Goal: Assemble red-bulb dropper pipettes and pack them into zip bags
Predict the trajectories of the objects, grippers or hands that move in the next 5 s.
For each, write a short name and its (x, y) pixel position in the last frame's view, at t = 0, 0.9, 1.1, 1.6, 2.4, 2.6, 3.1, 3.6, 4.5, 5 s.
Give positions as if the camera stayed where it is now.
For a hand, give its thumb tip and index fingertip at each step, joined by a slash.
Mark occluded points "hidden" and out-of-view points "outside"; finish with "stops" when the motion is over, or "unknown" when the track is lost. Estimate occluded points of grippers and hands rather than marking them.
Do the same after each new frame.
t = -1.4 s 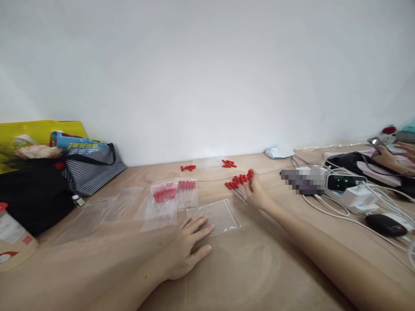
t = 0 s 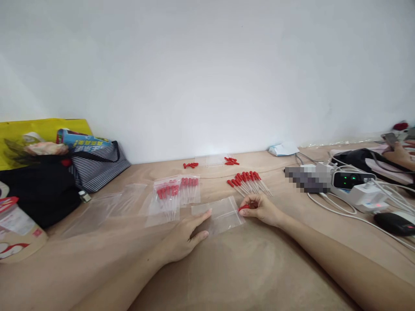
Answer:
red-bulb dropper: (237, 212) (222, 224) stops
red-bulb dropper: (233, 187) (233, 187) (233, 187) (239, 191) (250, 197) (241, 205) (224, 217) (220, 220) stops
red-bulb dropper: hidden hidden hidden hidden (237, 186) (237, 186) (237, 186) (236, 185) (255, 190) (243, 197)
left hand: (208, 233)/(214, 211) (207, 230)/(215, 220) (203, 224)/(210, 220) (202, 234)/(210, 225) (202, 233)/(210, 224) (202, 233)/(209, 219) (202, 233)/(210, 219) (202, 233)/(211, 223) (202, 233)/(211, 222) (202, 233)/(209, 215)
right hand: (239, 215)/(243, 210) (239, 217)/(239, 211) (238, 188)/(240, 189) unknown

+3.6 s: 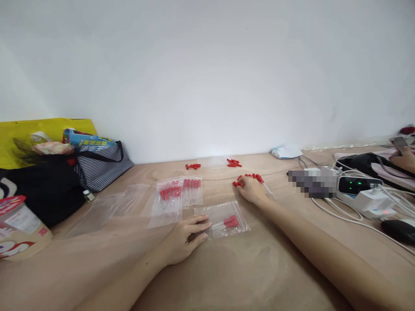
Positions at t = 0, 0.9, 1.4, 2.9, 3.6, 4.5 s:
red-bulb dropper: (239, 187) (259, 193) (247, 200) (223, 220) stops
red-bulb dropper: hidden hidden (245, 188) (244, 188) (261, 198) (226, 216)
left hand: (205, 235)/(214, 225) (205, 235)/(214, 224) (205, 235)/(212, 217) (206, 235)/(214, 222) (206, 235)/(215, 223) (206, 235)/(213, 216)
right hand: (240, 186)/(239, 186) (261, 185)/(264, 181) (254, 191)/(258, 191) (242, 187)/(245, 187) (257, 194)/(262, 181) (236, 209)/(238, 205)

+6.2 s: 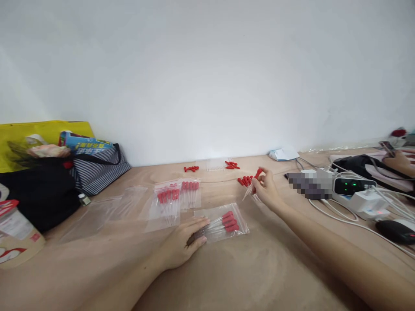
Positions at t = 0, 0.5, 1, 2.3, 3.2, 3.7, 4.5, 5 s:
clear zip bag: (220, 222) (220, 222) (220, 223) (221, 221) (182, 197) (185, 196) stops
clear zip bag: (131, 203) (131, 203) (131, 203) (131, 203) (131, 203) (131, 203) (139, 180) (219, 219)
red-bulb dropper: (254, 182) (256, 196) (236, 205) hidden hidden hidden hidden hidden
left hand: (204, 239)/(212, 222) (204, 239)/(212, 223) (205, 238)/(212, 223) (212, 224)/(214, 209) (185, 187)/(174, 178) (140, 199)/(138, 197) (136, 193)/(139, 185) (210, 242)/(217, 223)
right hand: (252, 179)/(257, 169) (256, 194)/(263, 191) (237, 204)/(243, 201) (233, 210)/(226, 213) (232, 211)/(230, 210) (240, 216)/(237, 217) (240, 217)/(237, 218) (248, 200)/(247, 201)

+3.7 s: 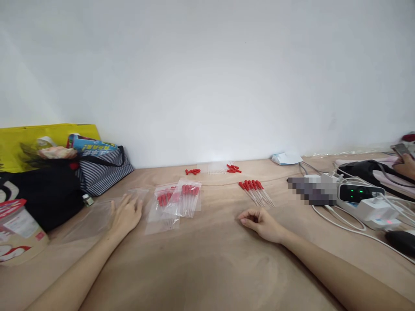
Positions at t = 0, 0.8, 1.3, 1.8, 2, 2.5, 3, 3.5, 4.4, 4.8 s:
clear zip bag: (132, 204) (140, 182) (218, 223) (217, 224) (217, 224) (223, 226) (224, 226) (223, 225) (224, 230) (224, 230)
red-bulb dropper: hidden hidden hidden (247, 186) (248, 186) (257, 197) (241, 211) (231, 222) (226, 233) (226, 233)
left hand: (141, 200)/(139, 199) (137, 194)/(140, 187) (209, 247)/(216, 227) (207, 252)/(217, 238) (206, 252)/(219, 238) (206, 247)/(216, 230) (206, 247)/(213, 223) (207, 248)/(215, 229) (206, 244)/(214, 232) (205, 244)/(213, 232)
right hand: (240, 220)/(237, 222) (239, 222)/(237, 223) (248, 205)/(248, 205) (248, 191)/(250, 187) (250, 190)/(250, 187) (252, 195)/(263, 184) (247, 202)/(249, 204) (241, 224)/(240, 221) (238, 188)/(240, 188) (243, 181)/(244, 180)

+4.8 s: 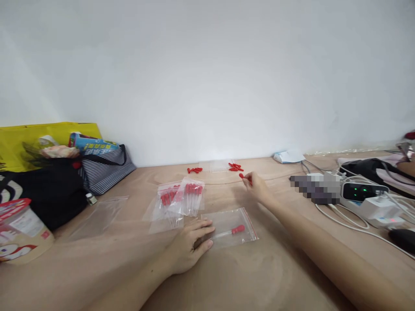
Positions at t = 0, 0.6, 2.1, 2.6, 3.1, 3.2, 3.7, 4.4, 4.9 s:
red-bulb dropper: (246, 182) (254, 205) (236, 228) (230, 229) stops
red-bulb dropper: hidden (252, 189) (252, 189) (252, 189) (249, 190) (239, 203) (228, 206) (264, 201) (240, 219)
left hand: (210, 242)/(217, 231) (209, 245)/(216, 222) (209, 245)/(215, 221) (209, 246)/(218, 230) (210, 245)/(218, 230) (210, 246)/(218, 230) (210, 245)/(219, 230) (209, 245)/(217, 230) (209, 244)/(215, 222)
right hand: (246, 180)/(247, 179) (257, 198)/(264, 197) (241, 223)/(248, 234) (256, 193)/(255, 195) (254, 189)/(255, 192) (254, 192)/(255, 194) (222, 208)/(225, 203) (270, 191)/(274, 190) (246, 216)/(250, 215)

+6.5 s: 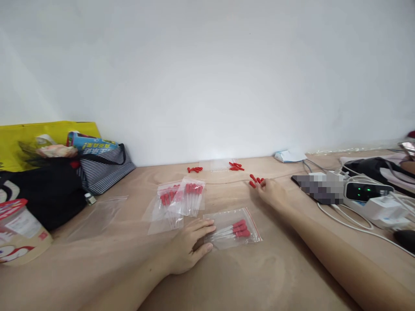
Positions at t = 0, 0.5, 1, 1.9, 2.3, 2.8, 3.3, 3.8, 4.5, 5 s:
red-bulb dropper: (257, 189) (267, 201) (256, 207) (236, 220) (231, 219) (228, 221) stops
red-bulb dropper: hidden hidden hidden hidden hidden hidden (263, 186) (262, 184) (270, 198) (257, 203)
right hand: (257, 184)/(260, 189) (261, 197)/(268, 191) unknown

